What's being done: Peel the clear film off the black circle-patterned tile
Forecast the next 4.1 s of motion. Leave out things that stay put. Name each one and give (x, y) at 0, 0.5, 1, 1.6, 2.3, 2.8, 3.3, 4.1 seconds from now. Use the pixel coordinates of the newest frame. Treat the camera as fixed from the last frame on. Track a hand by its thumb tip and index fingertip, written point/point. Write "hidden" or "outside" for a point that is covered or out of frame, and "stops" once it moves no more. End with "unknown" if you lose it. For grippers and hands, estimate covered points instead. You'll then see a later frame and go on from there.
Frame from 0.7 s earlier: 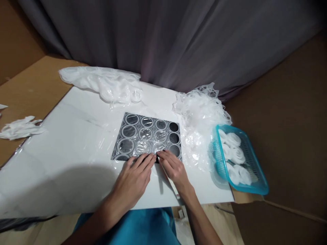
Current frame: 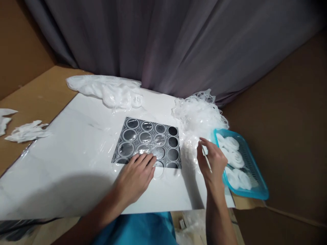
thin white craft knife: (206, 157) (176, 152) (174, 152) (168, 153) (218, 153) (183, 140) (204, 146) (172, 138)
left hand: (155, 167)/(159, 156) (155, 157)/(163, 145) (156, 157)/(162, 146) (153, 160)/(160, 147) (157, 154)/(161, 147) (155, 150)/(163, 142) (159, 148)/(162, 138) (158, 144)/(163, 135)
right hand: (201, 145)/(198, 141) (164, 147)/(163, 148) (163, 147)/(161, 148) (164, 146)/(161, 140) (208, 144)/(209, 148) (175, 134)/(174, 136) (201, 141)/(203, 144) (162, 134)/(163, 134)

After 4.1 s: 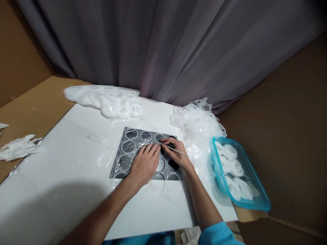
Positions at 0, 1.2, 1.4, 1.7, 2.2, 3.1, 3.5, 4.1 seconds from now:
thin white craft knife: (173, 149) (206, 157) (208, 161) (181, 137) (172, 131) (171, 137) stops
left hand: (159, 156)/(163, 146) (160, 154)/(163, 144) (162, 144)/(164, 135) (159, 141)/(162, 132) stops
right hand: (163, 146)/(163, 146) (202, 153)/(199, 153) (197, 156)/(196, 156) (170, 135)/(169, 136) (162, 130)/(161, 132) (162, 133)/(159, 132) stops

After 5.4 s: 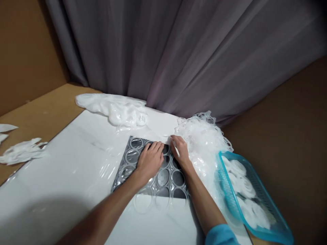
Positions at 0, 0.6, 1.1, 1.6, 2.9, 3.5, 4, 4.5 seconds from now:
thin white craft knife: (175, 148) (218, 176) (172, 228) (171, 239) outside (169, 224) (213, 189) (168, 198)
left hand: (163, 152)/(166, 144) (167, 150)/(166, 140) outside/(146, 229) outside/(146, 227) outside/(144, 224) outside/(144, 225) outside/(145, 223) (146, 225)/(149, 200)
right hand: (172, 142)/(169, 139) (213, 169)/(210, 168) (152, 230)/(154, 223) (150, 237)/(150, 236) (148, 238)/(143, 240) (161, 207)/(155, 205) (212, 186)/(209, 186) (150, 202)/(150, 198)

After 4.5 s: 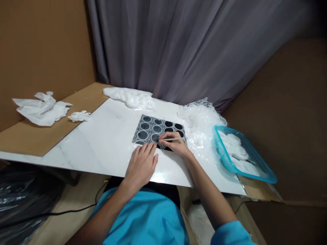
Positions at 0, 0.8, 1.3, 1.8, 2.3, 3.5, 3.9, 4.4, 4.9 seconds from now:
thin white craft knife: (171, 140) (171, 145) (171, 145) (169, 145) (203, 133) (167, 139) (172, 131) (172, 131) (167, 136)
left hand: (157, 154)/(159, 144) (157, 154)/(158, 144) (156, 154)/(159, 144) (156, 154)/(158, 144) (156, 154)/(158, 142) (158, 142)/(159, 134) (158, 143)/(160, 134) stops
right hand: (159, 141)/(160, 142) (159, 143)/(160, 146) (159, 144)/(160, 145) (161, 139)/(159, 141) (199, 126)/(197, 124) (158, 136)/(160, 137) (160, 131)/(161, 132) (161, 132)/(161, 133) (160, 133)/(159, 136)

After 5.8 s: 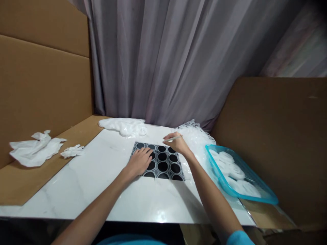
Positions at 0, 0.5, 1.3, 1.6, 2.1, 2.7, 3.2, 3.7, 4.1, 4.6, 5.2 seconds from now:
thin white craft knife: (173, 138) (163, 145) (157, 149) (181, 131) (169, 134) (162, 140) (159, 145) (187, 132) (196, 168) (147, 179) (145, 193)
left hand: (151, 156)/(154, 150) (150, 158)/(153, 151) (151, 157)/(154, 152) (151, 158)/(153, 153) (152, 150)/(153, 145) (152, 149)/(152, 143) (152, 148)/(152, 143) (151, 147)/(153, 144) (139, 161)/(142, 156) (127, 204)/(133, 186) (128, 202)/(134, 186)
right hand: (164, 142)/(164, 142) (154, 150)/(155, 150) (154, 146)/(154, 146) (180, 129)/(179, 129) (160, 140)/(162, 141) (153, 142)/(154, 143) (153, 142)/(152, 144) (178, 125)/(178, 125) (181, 162)/(183, 164) (132, 184)/(136, 183) (135, 183)/(131, 186)

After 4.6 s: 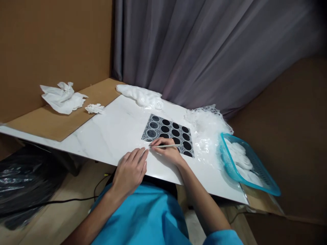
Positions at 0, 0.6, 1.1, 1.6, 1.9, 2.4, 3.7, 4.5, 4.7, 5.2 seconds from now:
thin white craft knife: (165, 146) (160, 157) (217, 142) (176, 131) (167, 134) (168, 137) (198, 132) (168, 130) (162, 133) (212, 128)
left hand: (145, 161)/(151, 149) (146, 160)/(151, 149) (149, 155)/(153, 144) (152, 149)/(155, 138) (152, 149)/(155, 138) (151, 149)/(154, 139) (155, 136)/(157, 129) stops
right hand: (152, 147)/(154, 147) (152, 147)/(149, 149) (210, 136)/(208, 135) (162, 133)/(162, 134) (155, 136)/(154, 137) (155, 136)/(155, 139) (190, 132)/(192, 134) (156, 129)/(157, 130) (155, 130)/(154, 131) (199, 118)/(196, 118)

